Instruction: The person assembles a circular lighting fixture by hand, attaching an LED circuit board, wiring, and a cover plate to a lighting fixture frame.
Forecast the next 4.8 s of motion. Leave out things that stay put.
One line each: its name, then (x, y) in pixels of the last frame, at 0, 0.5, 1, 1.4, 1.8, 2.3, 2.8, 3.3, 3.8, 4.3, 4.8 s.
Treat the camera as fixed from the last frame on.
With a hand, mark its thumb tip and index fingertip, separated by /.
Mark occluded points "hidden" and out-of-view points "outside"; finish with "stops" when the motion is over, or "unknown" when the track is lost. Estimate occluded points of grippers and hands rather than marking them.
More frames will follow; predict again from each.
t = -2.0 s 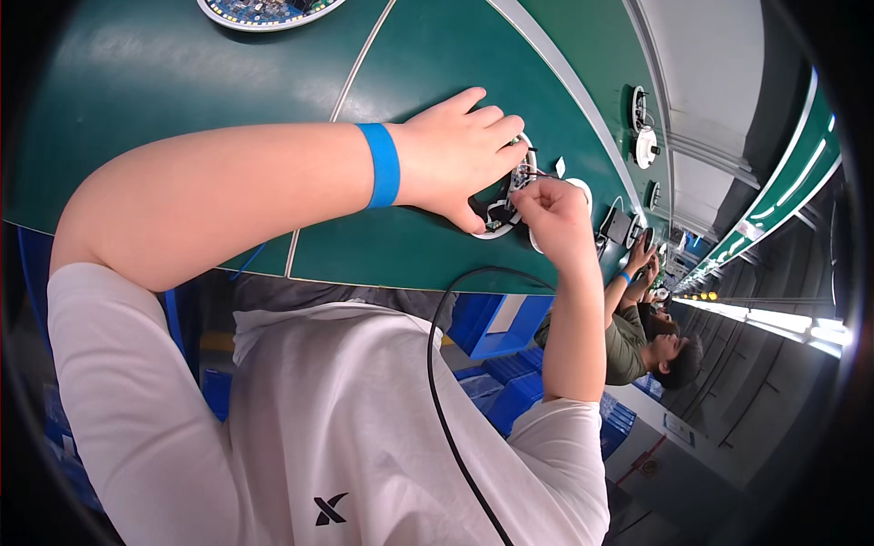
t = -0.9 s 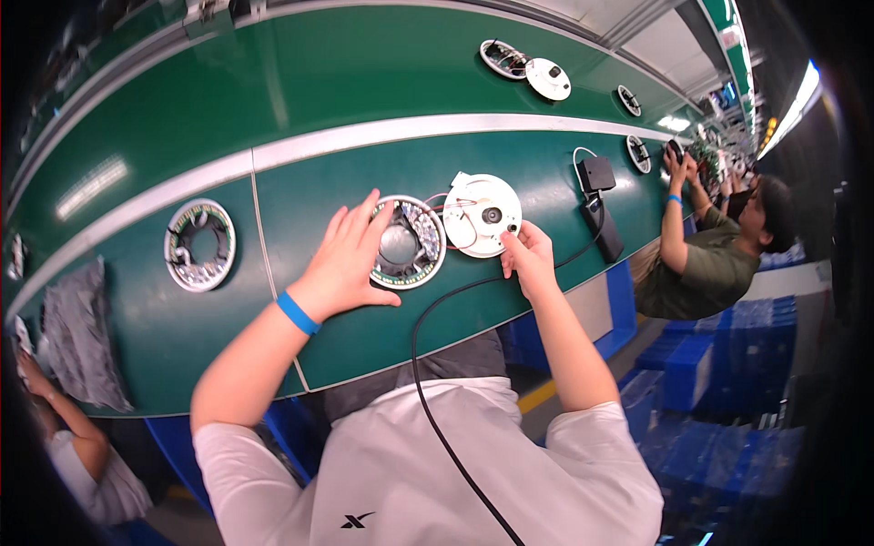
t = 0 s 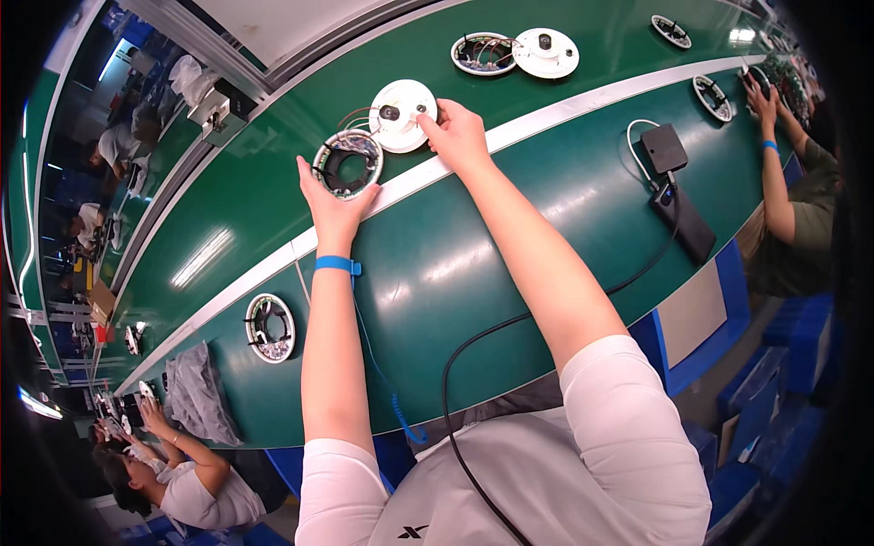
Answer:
white LED ring frame with circuit board: (347, 164) (293, 180) stops
round white cover plate with wires: (403, 116) (372, 118) (345, 148) stops
white LED ring frame with circuit board: (270, 328) (270, 328) (270, 328) (276, 304) (384, 257) (469, 254) (418, 251) (449, 255) (442, 253) (436, 245) (436, 245)
left hand: (376, 185)/(296, 158) (354, 193)/(292, 183) (366, 352)/(305, 338) (293, 315)/(248, 314) (402, 317)/(363, 283) (434, 303)/(431, 258) (446, 324)/(431, 294) (471, 319)/(465, 281) (473, 298)/(470, 268) (475, 293)/(474, 277) (476, 285)/(482, 265)
right hand: (418, 116)/(424, 108) (412, 102)/(427, 94) (425, 127)/(431, 131) (439, 198)/(441, 201) (431, 211)/(433, 198) (473, 157)/(474, 163) (459, 207)/(462, 202) (472, 218)/(465, 212) (473, 211)/(466, 205) (474, 207)/(467, 201) (473, 203)/(467, 199)

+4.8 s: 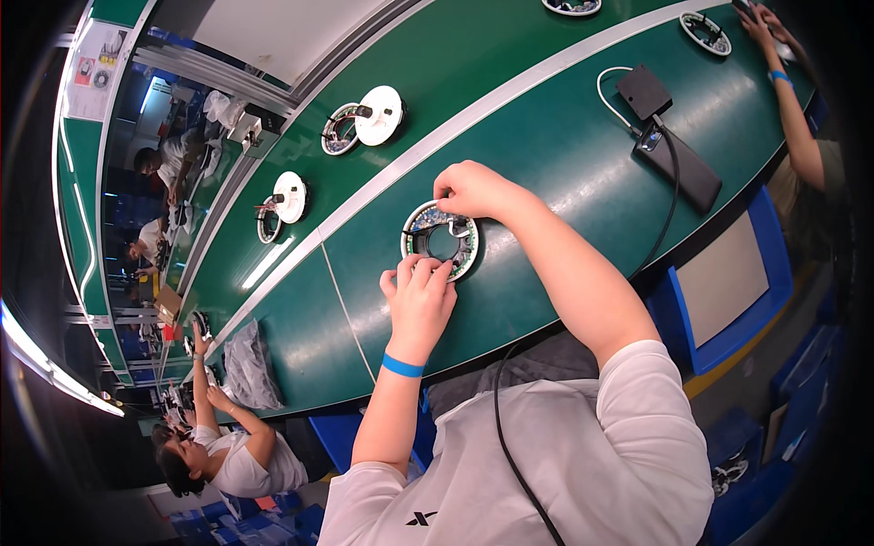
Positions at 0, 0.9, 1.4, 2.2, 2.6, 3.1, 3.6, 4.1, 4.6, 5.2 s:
white LED ring frame with circuit board: (440, 242) (440, 242) (440, 242) (440, 242) (460, 223) (451, 241) (406, 271) (424, 251) (444, 224) (444, 224)
white LED ring frame with circuit board: (571, 4) (571, 4) (571, 4) (571, 4) (571, 4) (502, 23) (497, 24) (466, 133) (496, 165) (509, 165)
left hand: (447, 284)/(449, 267) (448, 243)/(448, 226) (456, 232)/(454, 221) (442, 209)/(430, 205) (481, 236)/(441, 189) (461, 251)/(429, 209) (410, 279)/(373, 257) (406, 269)/(382, 257) (534, 217)/(527, 194) (530, 208)/(515, 194)
right hand: (444, 207)/(442, 202) (446, 202)/(443, 198) (446, 197)/(444, 194) (454, 180)/(455, 178) (481, 103)/(484, 108) (481, 49)/(494, 45) (490, 40)/(495, 42) (502, 124)/(506, 126) (525, 147)/(529, 148) (521, 153)/(522, 152)

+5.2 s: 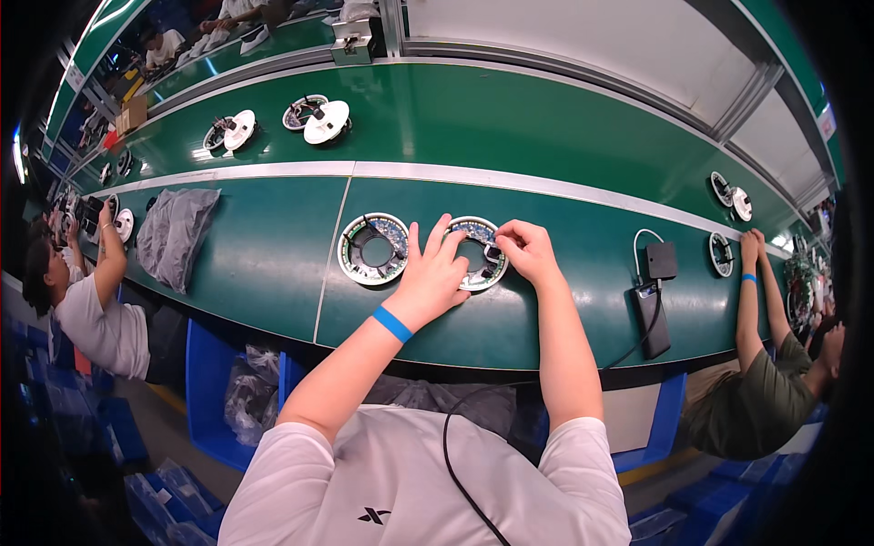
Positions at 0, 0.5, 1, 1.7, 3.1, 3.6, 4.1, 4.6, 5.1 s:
white LED ring frame with circuit board: (470, 253) (469, 250) (470, 253) (470, 253) (470, 253) (480, 262) (476, 275) stops
left hand: (463, 293)/(459, 273) (459, 292)/(457, 275) (463, 294)/(466, 278) (477, 265)/(483, 253) (470, 252)/(473, 236) (475, 282)/(479, 235) (465, 310)/(460, 239) (470, 325)/(442, 240) (470, 321)/(458, 244)
right hand: (497, 238)/(498, 238) (494, 239)/(494, 237) (494, 241)/(495, 239) (492, 246)/(493, 241) (486, 247)/(492, 251) (509, 224)/(507, 226) (621, 371)/(622, 370) (614, 326)/(620, 330) (608, 431)/(617, 446)

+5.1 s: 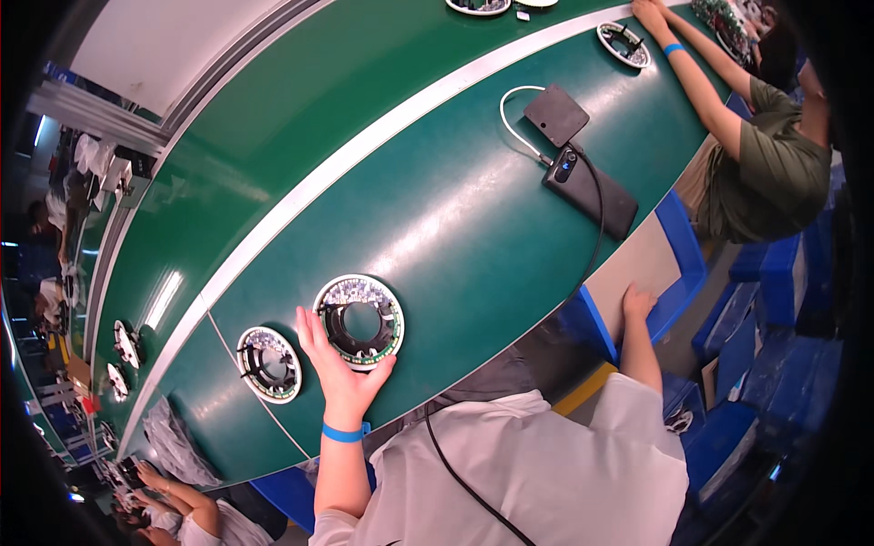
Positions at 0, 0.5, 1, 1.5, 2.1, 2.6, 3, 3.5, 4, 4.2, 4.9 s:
white LED ring frame with circuit board: (358, 321) (357, 316) (358, 310) (355, 280) (333, 265) (292, 247) (286, 260) (307, 258) (322, 271) (336, 280) (342, 268)
brown cardboard sheet: (631, 277) (634, 259) (641, 250) (674, 276) (672, 379) (750, 388) (719, 348) stops
left hand: (391, 354)/(310, 312) (394, 342)/(322, 301) (399, 332)/(330, 288) (378, 307)/(326, 258) (336, 286)/(297, 246) (291, 268)/(264, 238) (294, 281)/(248, 248) (303, 286)/(272, 253) (322, 306)/(290, 270) (349, 316)/(305, 274) (359, 296)/(298, 240)
right hand: (627, 279)/(645, 283) (620, 277)/(611, 284) (648, 272)/(646, 269) (702, 343)/(701, 333) (645, 437)/(648, 432) (727, 433)/(716, 422) (531, 386)/(519, 386) (558, 385)/(556, 382) (613, 295)/(617, 288) (597, 302)/(602, 287) (663, 299)/(660, 297)

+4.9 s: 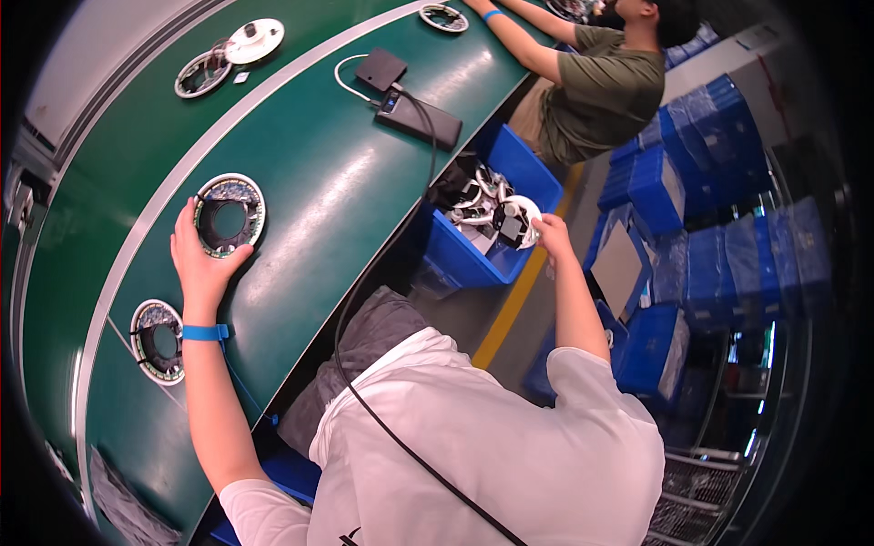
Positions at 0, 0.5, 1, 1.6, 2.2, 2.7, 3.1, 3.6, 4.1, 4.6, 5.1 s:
white LED ring frame with circuit board: (228, 216) (234, 242) (239, 255) (242, 258) (248, 260) (250, 262) (251, 260) (251, 258) (253, 259) (260, 257) (262, 258)
round white cover plate with wires: (516, 221) (542, 193) (348, 143) (299, 172) (299, 172) (301, 171) (295, 172) (296, 171) (296, 174) (312, 164) (312, 163)
left hand: (245, 249)/(192, 199) (248, 275)/(195, 221) (262, 292)/(202, 231) (271, 291)/(209, 231) (275, 298)/(216, 231) (280, 298)/(221, 230) unknown
right hand: (530, 218)/(528, 219) (566, 195)/(557, 188) (349, 161)/(358, 153) (359, 186)/(353, 172) (354, 207)/(342, 200) (331, 213)/(319, 210) (315, 224)/(306, 221) (320, 224)/(303, 225) (301, 223)/(298, 223) (267, 211)/(279, 211) (265, 213)/(275, 209)

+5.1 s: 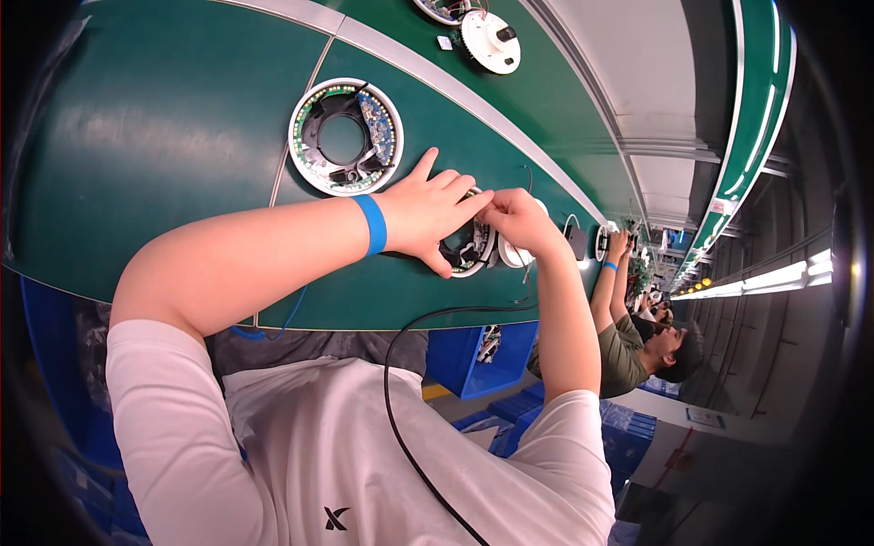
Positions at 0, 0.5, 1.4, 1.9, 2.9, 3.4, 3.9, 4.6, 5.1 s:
right hand: (483, 213)/(484, 218) (481, 208)/(485, 214) (479, 206)/(483, 209) (475, 209)/(503, 209) (502, 312)/(501, 307) (491, 314)/(492, 315) (494, 243)/(496, 240) (483, 221)/(487, 219) (482, 219)/(487, 219)

